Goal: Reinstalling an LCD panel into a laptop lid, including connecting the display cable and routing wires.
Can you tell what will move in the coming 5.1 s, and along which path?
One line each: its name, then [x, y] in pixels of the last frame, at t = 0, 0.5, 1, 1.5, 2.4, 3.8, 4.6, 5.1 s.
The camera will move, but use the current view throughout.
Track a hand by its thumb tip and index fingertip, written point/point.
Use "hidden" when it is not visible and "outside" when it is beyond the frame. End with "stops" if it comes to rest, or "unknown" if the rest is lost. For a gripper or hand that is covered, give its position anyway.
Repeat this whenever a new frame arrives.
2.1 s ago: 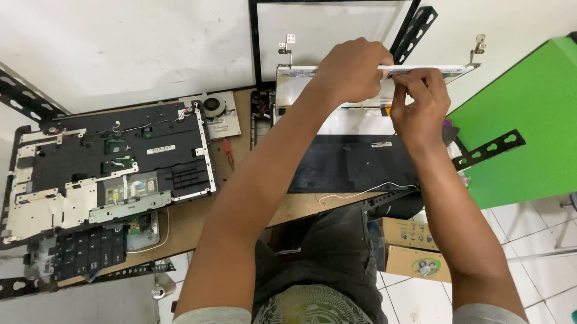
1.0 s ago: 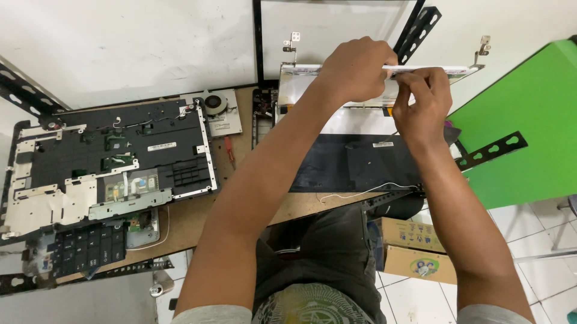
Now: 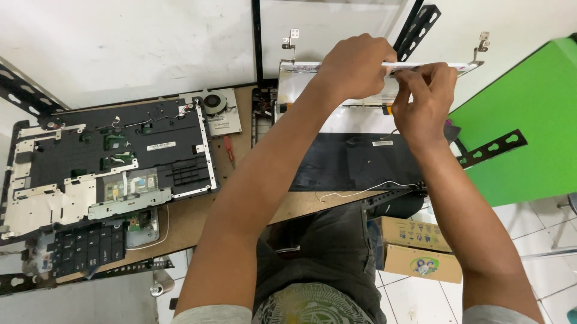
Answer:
LCD panel with metal hinges: [372, 86] [373, 84] [371, 84] [371, 83] [365, 81] [365, 79] [361, 69] [362, 67]
black display cable with connector: [398, 74] hidden hidden hidden [407, 108] [416, 105] [408, 93] [412, 92]
left hand: [378, 71]/[374, 79] [368, 73]/[370, 76] [376, 68]/[377, 76] [373, 67]/[371, 72] [383, 62]/[379, 66] [390, 61]/[378, 60] [382, 45]/[370, 41] [389, 44]/[382, 31]
right hand: [415, 73]/[401, 74] [410, 73]/[401, 73] [411, 70]/[399, 70] [417, 75]/[400, 69] [398, 66]/[410, 58] [418, 63]/[402, 54] [417, 48]/[395, 37] [411, 41]/[409, 33]

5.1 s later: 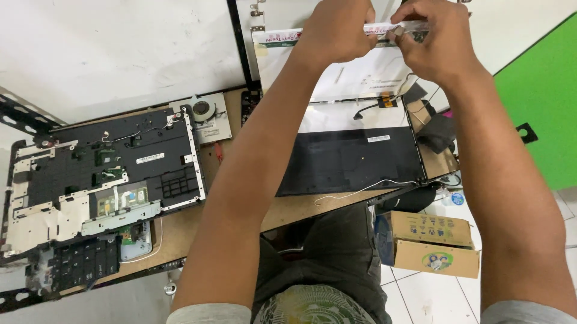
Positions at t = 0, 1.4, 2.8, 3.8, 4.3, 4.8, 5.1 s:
black display cable with connector: [402, 88] [400, 99] [401, 99] [401, 99] [396, 100] stops
left hand: [375, 38]/[366, 24] [368, 41]/[352, 30] [370, 42]/[351, 31] [371, 42]/[353, 35] [369, 43]/[352, 33] [366, 44]/[352, 38] [372, 44]/[352, 34]
right hand: [398, 33]/[395, 25] [402, 53]/[391, 39] [404, 54]/[389, 39] [396, 47]/[385, 38] [398, 40]/[388, 36] [389, 45]/[387, 39] [396, 48]/[386, 40]

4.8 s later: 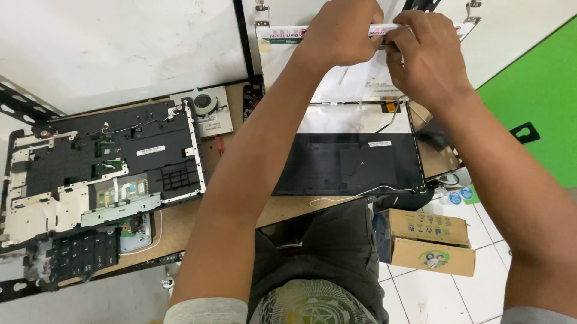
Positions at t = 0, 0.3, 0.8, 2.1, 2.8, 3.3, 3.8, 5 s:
black display cable with connector: [398, 99] [397, 100] [388, 104] [400, 121] [404, 110] [410, 106] [416, 107] [413, 111]
left hand: [372, 39]/[359, 33] [378, 39]/[359, 28] [362, 44]/[358, 25] [362, 44]/[358, 29] [359, 50]/[357, 34] [366, 48]/[357, 40] [386, 51]/[366, 49] [376, 61]/[367, 55]
right hand: [396, 41]/[394, 34] [403, 43]/[393, 35] [402, 43]/[390, 38] [404, 51]/[393, 46] [399, 51]/[399, 30] [405, 53]/[397, 38] [412, 55]/[399, 41] [397, 63]/[395, 41]

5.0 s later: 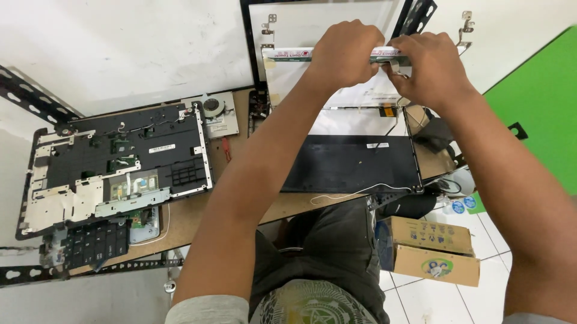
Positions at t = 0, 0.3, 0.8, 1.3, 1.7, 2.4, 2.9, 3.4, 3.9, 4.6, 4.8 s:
LCD panel with metal hinges: [352, 78] [354, 88] [354, 117] [346, 131] [346, 134] stops
black display cable with connector: [399, 104] [399, 130] [429, 184] [429, 184] [426, 200] [426, 202] [414, 197] [407, 195] [404, 194] [401, 194] [399, 193]
thin white antenna wire: [358, 192] [358, 192] [358, 192] [358, 192] [372, 182] stops
left hand: [372, 67]/[363, 61] [365, 77]/[363, 78] [367, 122]/[369, 125] [355, 155]/[359, 148] [354, 160]/[355, 154] [352, 160]/[355, 152] [349, 162]/[353, 154] stops
right hand: [391, 69]/[389, 49] [409, 84]/[400, 59] [416, 147]/[429, 144] [404, 185]/[423, 169] [410, 185]/[418, 182] [420, 189]/[421, 186] [418, 187]/[422, 186] [419, 190]/[422, 193] [415, 187]/[422, 189] [413, 191]/[417, 193] [419, 189]/[431, 186]

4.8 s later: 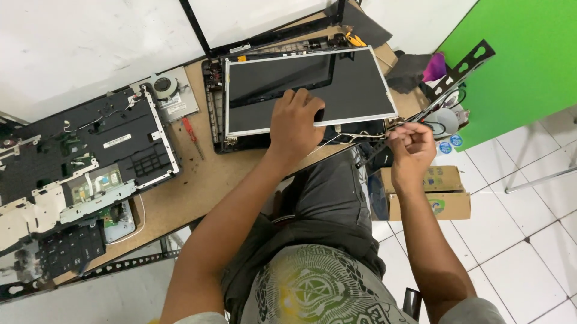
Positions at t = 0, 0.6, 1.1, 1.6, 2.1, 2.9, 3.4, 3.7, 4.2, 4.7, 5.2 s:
thin white antenna wire: [343, 136] [342, 135] [341, 136] [339, 137] [335, 140] [334, 139] [337, 155] [338, 156] [329, 147] stops
left hand: [318, 118]/[320, 110] [319, 118]/[321, 110] [318, 117]/[320, 110] [318, 121]/[321, 112] [322, 119]/[323, 106] [322, 121]/[322, 106] [323, 123]/[322, 107] [323, 124]/[322, 107] [323, 126]/[322, 107] [325, 127]/[323, 108] [323, 122]/[326, 109]
right hand: [395, 132]/[406, 126] [388, 135]/[392, 128] [392, 130]/[393, 127] [380, 141]/[376, 138] [343, 151]/[342, 140] [337, 150]/[335, 137] [342, 155]/[340, 149] [345, 154]/[342, 150] [346, 160]/[343, 152] [379, 138]/[381, 126] [379, 132]/[381, 128]

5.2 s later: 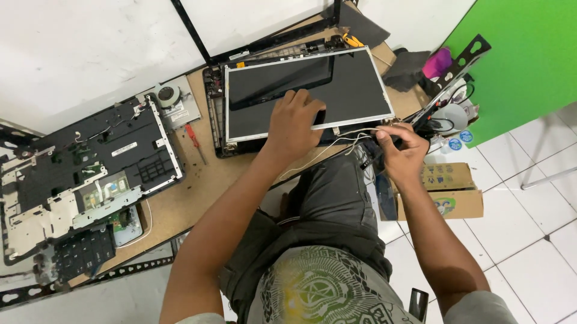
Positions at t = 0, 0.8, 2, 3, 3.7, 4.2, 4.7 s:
thin white antenna wire: [330, 146] [334, 149] [333, 152] [357, 132] [367, 145] [362, 133] [364, 132]
left hand: [320, 123]/[322, 110] [319, 127]/[322, 111] [325, 135]/[324, 117] [354, 142]/[348, 143] [364, 149]/[354, 157] [358, 145]/[359, 148] [368, 139]/[365, 139]
right hand: [377, 131]/[379, 127] [385, 133]/[380, 137] [376, 129]/[378, 128] [374, 128]/[378, 133] [383, 135]/[376, 128] [369, 144]/[372, 129] [368, 142]/[373, 130]

